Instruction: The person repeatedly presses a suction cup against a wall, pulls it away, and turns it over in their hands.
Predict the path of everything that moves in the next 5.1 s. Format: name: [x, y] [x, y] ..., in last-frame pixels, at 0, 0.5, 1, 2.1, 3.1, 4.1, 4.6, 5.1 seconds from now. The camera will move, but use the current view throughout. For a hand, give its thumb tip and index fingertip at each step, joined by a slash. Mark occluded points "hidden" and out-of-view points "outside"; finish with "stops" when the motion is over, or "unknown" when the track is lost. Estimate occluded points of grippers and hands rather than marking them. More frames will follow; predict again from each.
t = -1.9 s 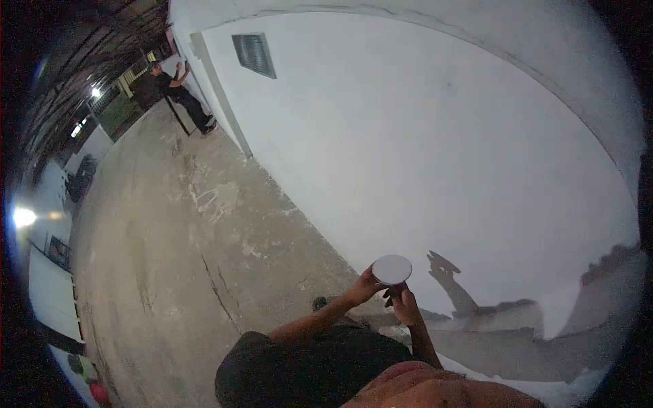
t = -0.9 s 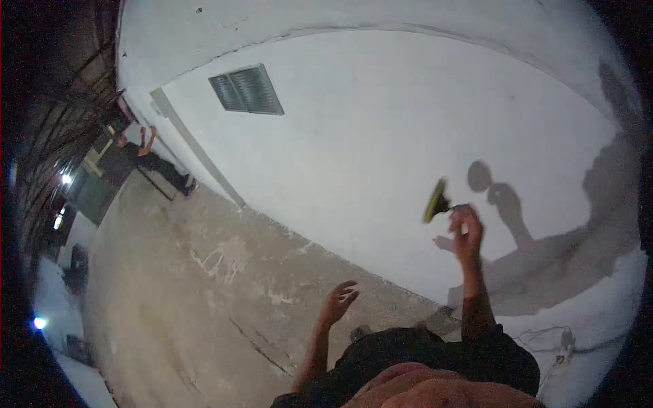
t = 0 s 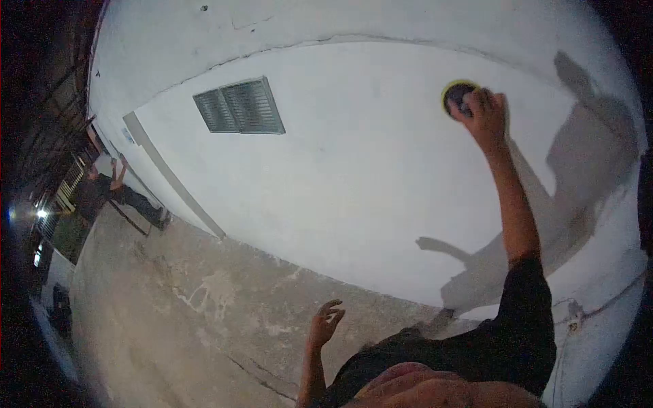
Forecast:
round black and yellow suction cup: [460, 99] [409, 109] [507, 114] [420, 85] [553, 157] [488, 139] [474, 144] [497, 158]
left hand: [342, 311]/[339, 303] [342, 311]/[339, 303] [338, 312]/[336, 302] [372, 305]/[372, 296] [342, 313]/[342, 305] [345, 314]/[344, 305] [328, 312]/[326, 304] [326, 304]/[325, 297]
right hand: [458, 101]/[473, 101] [414, 117]/[416, 111] [491, 117]/[501, 117] [416, 103]/[422, 86] [538, 148]/[551, 149] [477, 143]/[494, 143] [466, 139]/[483, 138] [490, 154]/[508, 153]

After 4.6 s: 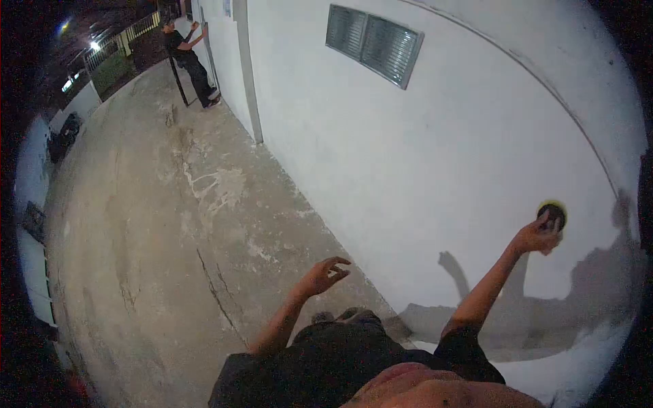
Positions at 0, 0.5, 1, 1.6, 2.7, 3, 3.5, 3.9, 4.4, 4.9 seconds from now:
round black and yellow suction cup: [551, 216] [557, 240] [562, 242] [546, 244] [527, 260] [532, 261] [527, 252] [481, 272] [502, 267] [481, 268]
left hand: [347, 273]/[348, 264] [350, 265]/[351, 257] [367, 268]/[368, 260] [348, 275]/[348, 265] [341, 284]/[341, 274] [347, 283]/[346, 273] [367, 286]/[366, 275] [423, 298]/[422, 287] [469, 303]/[467, 292] [442, 302]/[438, 293]
right hand: [549, 208]/[559, 217] [556, 233]/[566, 243] [558, 237]/[565, 246] [538, 244]/[550, 253] [524, 262]/[528, 269] [527, 266]/[534, 262] [518, 262]/[524, 255] [474, 279]/[478, 274] [495, 276]/[497, 267] [475, 274]/[473, 265]

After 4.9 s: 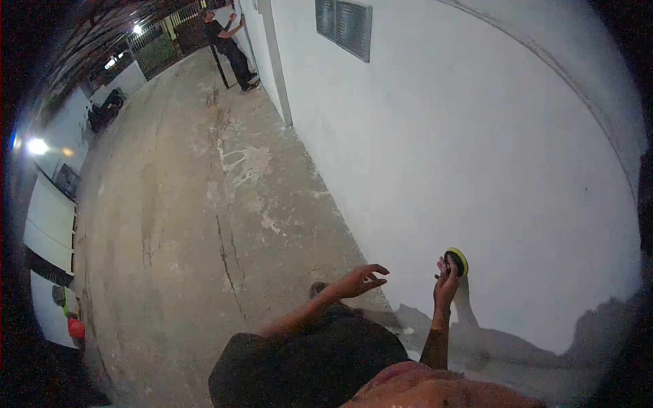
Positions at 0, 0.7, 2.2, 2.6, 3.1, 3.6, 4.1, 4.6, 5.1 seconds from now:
round black and yellow suction cup: [455, 262] [391, 160] [374, 164] [358, 88] [358, 134] [375, 122] [388, 50] [381, 95] [384, 155]
left hand: [384, 282]/[386, 273] [324, 198]/[329, 193] [300, 144]/[304, 140] [277, 153]/[281, 150] [275, 153]/[278, 150] [273, 165]/[276, 161] [292, 173]/[294, 168] [305, 208]/[307, 200] [327, 218]/[329, 210]
right hand: [447, 268]/[447, 257] [381, 165]/[383, 160] [364, 171]/[368, 164] [345, 99]/[350, 90] [349, 140]/[352, 132] [366, 126]/[372, 118] [374, 59]/[378, 54] [370, 101]/[378, 92] [377, 154]/[377, 147]

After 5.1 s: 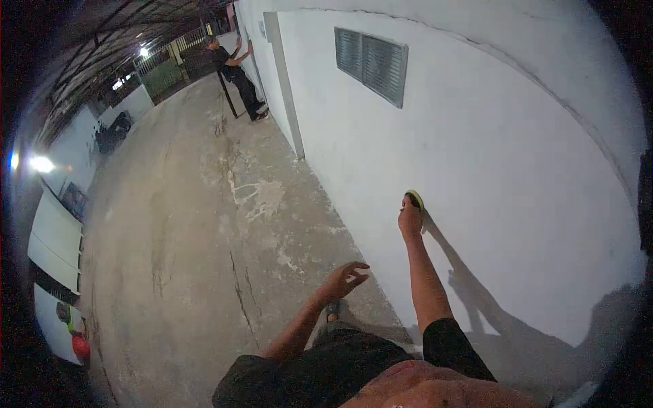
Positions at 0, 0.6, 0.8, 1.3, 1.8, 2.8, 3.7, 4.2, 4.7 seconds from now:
round black and yellow suction cup: [413, 203] [431, 185] [421, 224] [467, 193] [467, 222] hidden [474, 246] [471, 230] [471, 182]
left hand: [365, 277]/[365, 268] [372, 287]/[374, 277] [350, 281]/[351, 270] [334, 282]/[335, 272] [216, 283]/[223, 225] [79, 209]/[60, 182] [449, 272]/[455, 251] [456, 244]/[458, 238] [463, 191]/[461, 186]
right hand: [406, 202]/[406, 194] [423, 190]/[424, 177] [415, 224]/[416, 214] [456, 197]/[460, 188] [464, 226]/[470, 219] [539, 211]/[571, 239] [454, 263]/[464, 244] [462, 268]/[479, 243] [495, 314]/[508, 300]

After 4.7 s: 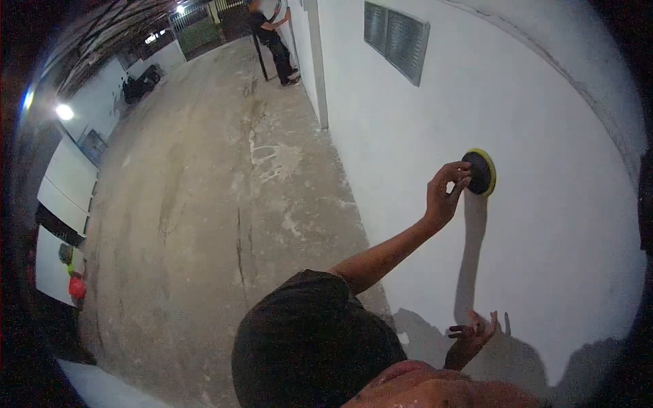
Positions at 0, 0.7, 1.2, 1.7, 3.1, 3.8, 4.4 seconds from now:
round black and yellow suction cup: [477, 172] [483, 166] [488, 174] [482, 148] [418, 102] [379, 67] [388, 81]
left hand: [467, 179]/[465, 174] [476, 178]/[469, 165] [483, 184]/[472, 173] [477, 160]/[467, 150] [415, 104]/[411, 98] [379, 70]/[375, 68] [384, 77]/[380, 77]
right hand: [475, 323]/[494, 311] [484, 324]/[502, 312] [477, 326]/[494, 314] [469, 327]/[484, 316] [433, 244]/[445, 232] [403, 157]/[417, 153] [391, 143]/[401, 138]

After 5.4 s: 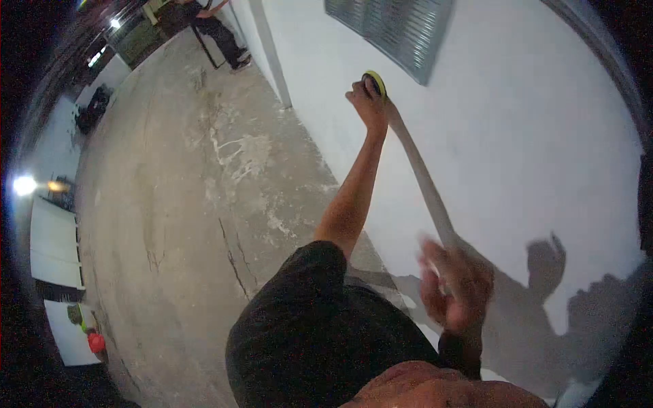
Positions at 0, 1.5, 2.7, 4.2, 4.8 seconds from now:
round black and yellow suction cup: [373, 86] [445, 140] [469, 167] [487, 220] [500, 218]
left hand: [370, 84]/[367, 88] [450, 149]/[441, 131] [465, 177]/[464, 155] [476, 220]/[482, 201] [483, 228]/[506, 222]
right hand: [418, 261]/[423, 230] [455, 327]/[458, 318] [453, 331]/[457, 323] [439, 330]/[442, 323] [448, 322]/[452, 315]

